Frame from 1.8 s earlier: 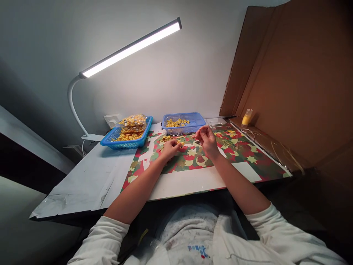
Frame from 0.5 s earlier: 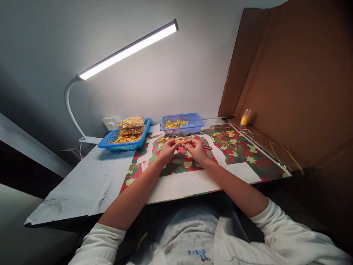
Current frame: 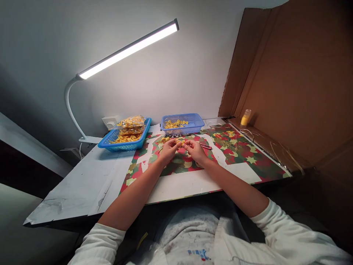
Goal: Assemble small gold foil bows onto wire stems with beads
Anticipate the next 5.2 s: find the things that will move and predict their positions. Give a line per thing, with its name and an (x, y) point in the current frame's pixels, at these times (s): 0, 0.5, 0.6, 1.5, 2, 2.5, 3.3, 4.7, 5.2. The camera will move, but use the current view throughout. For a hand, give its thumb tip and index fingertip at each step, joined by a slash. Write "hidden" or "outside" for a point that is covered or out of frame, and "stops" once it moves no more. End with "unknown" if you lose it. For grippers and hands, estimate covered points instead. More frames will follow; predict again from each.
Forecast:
right hand: (181, 144)/(183, 146) (181, 145)/(185, 144) (180, 145)/(186, 145) (183, 146)/(182, 146) (185, 142)/(187, 142) (182, 146)/(186, 146) (183, 147)/(185, 146) (183, 145)/(187, 149) (188, 138)/(188, 147)

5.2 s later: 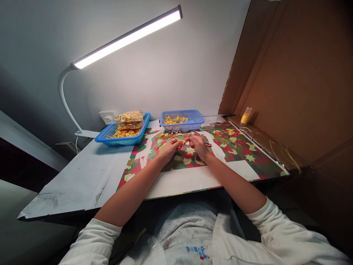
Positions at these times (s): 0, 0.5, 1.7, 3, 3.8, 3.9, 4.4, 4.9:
right hand: (187, 134)/(188, 143) (181, 142)/(188, 146) (204, 130)/(204, 128) (202, 125)/(201, 123) (193, 131)/(195, 133) (191, 132)/(192, 132) (185, 143)/(185, 145) (186, 144)/(184, 147)

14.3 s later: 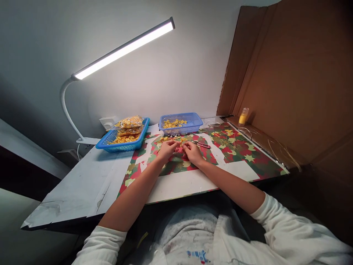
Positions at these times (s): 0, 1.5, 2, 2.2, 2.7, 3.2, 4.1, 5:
left hand: (182, 143)/(179, 146) (182, 145)/(181, 149) (181, 145)/(180, 149) (180, 145)/(179, 149) (181, 143)/(178, 147) (180, 143)/(178, 146) (177, 149)/(176, 151) (182, 146)/(180, 143)
right hand: (181, 145)/(182, 148) (183, 143)/(182, 144) (189, 135)/(189, 137) (192, 133)/(192, 134) (189, 134)/(192, 136) (188, 135)/(192, 137) (201, 128)/(201, 129) (195, 130)/(195, 131)

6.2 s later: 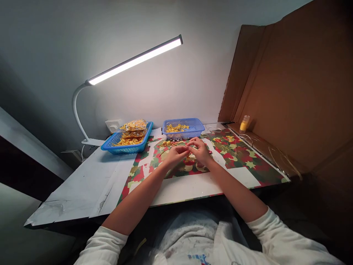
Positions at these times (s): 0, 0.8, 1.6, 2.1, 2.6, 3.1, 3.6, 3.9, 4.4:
left hand: (191, 151)/(191, 152) (184, 147)/(185, 151) (185, 148)/(186, 151) (182, 149)/(184, 152) unknown
right hand: (186, 146)/(186, 148) (188, 154)/(185, 155) (184, 149)/(182, 149) (185, 151)/(184, 151) (185, 151)/(178, 148) (184, 148)/(183, 149) (184, 149)/(184, 148) (184, 151)/(184, 150) (184, 151)/(185, 151)

